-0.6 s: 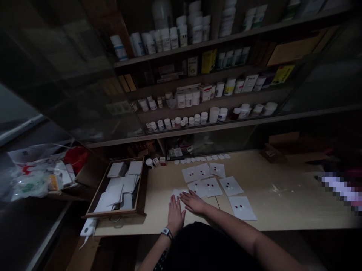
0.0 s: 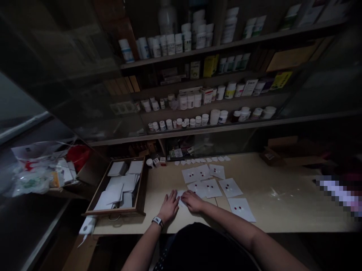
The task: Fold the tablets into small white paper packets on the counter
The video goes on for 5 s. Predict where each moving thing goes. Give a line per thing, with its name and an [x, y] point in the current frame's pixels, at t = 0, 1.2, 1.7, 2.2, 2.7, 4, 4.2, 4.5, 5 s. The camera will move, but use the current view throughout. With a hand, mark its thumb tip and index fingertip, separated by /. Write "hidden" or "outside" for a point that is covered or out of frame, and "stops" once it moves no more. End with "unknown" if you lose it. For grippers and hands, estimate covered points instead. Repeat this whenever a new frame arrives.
left hand: [177, 207]/[180, 197] [176, 202]/[177, 206] [175, 204]/[177, 207] [175, 204]/[177, 208] [178, 209]/[180, 200] [181, 210]/[181, 210] [182, 210]/[181, 211] [180, 206]/[182, 209] [178, 201]/[177, 193]
right hand: [186, 205]/[181, 203] [181, 189]/[178, 188] [179, 192]/[177, 191] [181, 193]/[177, 195] [183, 200]/[182, 202] [186, 202]/[183, 202] [186, 202]/[183, 202] [189, 207]/[183, 202] [183, 199]/[182, 199]

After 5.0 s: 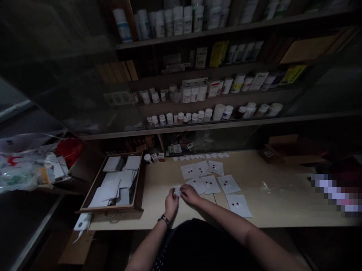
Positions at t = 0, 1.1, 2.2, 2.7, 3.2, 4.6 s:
left hand: [176, 197]/[176, 189] [177, 199]/[181, 193] [177, 189]/[175, 188] [174, 189]/[175, 187] [173, 188]/[172, 186] [175, 201]/[179, 200]

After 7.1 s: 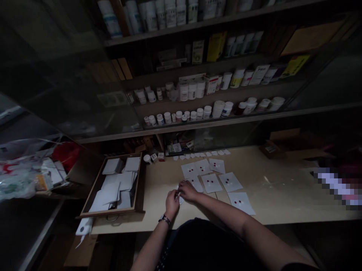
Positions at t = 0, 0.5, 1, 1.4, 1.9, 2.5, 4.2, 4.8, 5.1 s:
left hand: [176, 197]/[179, 194] [177, 207]/[181, 202] [177, 205]/[181, 199] [177, 205]/[181, 201] [176, 205]/[181, 200] [178, 210]/[181, 201] stops
right hand: [180, 193]/[178, 193] [180, 196]/[180, 197] [180, 198]/[181, 199] [182, 201]/[181, 202] [187, 205]/[182, 203] [187, 207]/[184, 205] unknown

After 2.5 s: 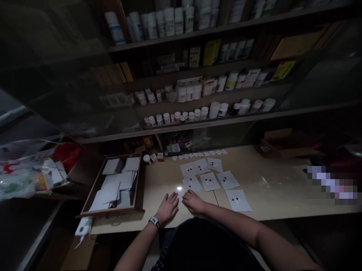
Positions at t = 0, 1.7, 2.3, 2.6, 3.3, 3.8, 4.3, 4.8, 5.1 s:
white paper packet with tablets: [180, 198] [180, 195] [179, 195] [179, 196] [179, 199] [177, 201] [177, 199] [173, 195] [172, 191]
left hand: [178, 209]/[180, 199] [180, 209]/[180, 197] [180, 209]/[180, 197] [180, 209]/[180, 197] [179, 204]/[180, 196] [177, 205]/[178, 196] [174, 208]/[178, 196] [173, 197]/[171, 187] [172, 198]/[171, 186]

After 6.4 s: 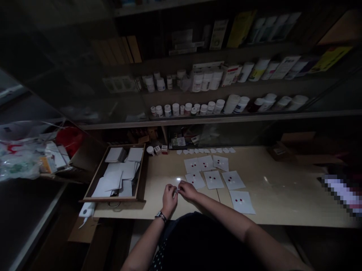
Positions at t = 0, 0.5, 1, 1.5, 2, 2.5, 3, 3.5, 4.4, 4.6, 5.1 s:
white paper packet with tablets: [176, 190] [178, 191] [178, 190] [177, 190] [179, 191] [179, 191] [178, 190] [177, 191] [177, 190] [176, 190] [174, 154]
left hand: [176, 192]/[178, 190] [177, 192]/[179, 192] [177, 192]/[178, 193] [178, 190]/[177, 191] [178, 193]/[179, 193] [179, 192]/[180, 194] [175, 192]/[177, 189] [168, 191]/[172, 184] [174, 202]/[175, 189] [173, 199]/[174, 186] [167, 187]/[169, 179]
right hand: [178, 191]/[178, 191] [179, 192]/[179, 193] [179, 190]/[179, 191] [179, 191]/[178, 191] [178, 193]/[179, 193] [180, 193]/[181, 193] [181, 190]/[178, 188] [180, 187]/[179, 187] [179, 198]/[174, 188] [176, 200]/[172, 189] [171, 164]/[171, 157]

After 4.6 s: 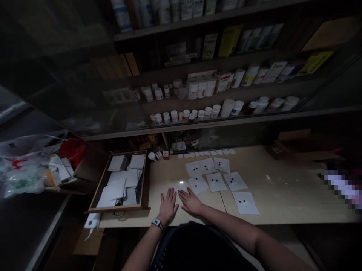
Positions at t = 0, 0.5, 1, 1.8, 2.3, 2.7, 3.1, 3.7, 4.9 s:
white paper packet with tablets: [179, 195] [175, 159] stops
white paper square with two tablets: [198, 184] [198, 184] [198, 182] [191, 192] [185, 195] [183, 194] [184, 194] [183, 192] [183, 191]
left hand: [177, 204]/[177, 191] [171, 192]/[172, 184] [181, 197]/[184, 187] [190, 213]/[190, 202] [184, 214]/[185, 205] [183, 214]/[185, 204] [181, 214]/[185, 204] [179, 203]/[183, 201] [183, 205]/[186, 196]
right hand: [180, 206]/[176, 195] [173, 169]/[173, 162] [190, 193]/[186, 185] [194, 210]/[191, 201] [188, 209]/[187, 207] [186, 196]/[185, 192] [185, 199]/[183, 196] [189, 200]/[184, 194] [190, 202]/[184, 194]

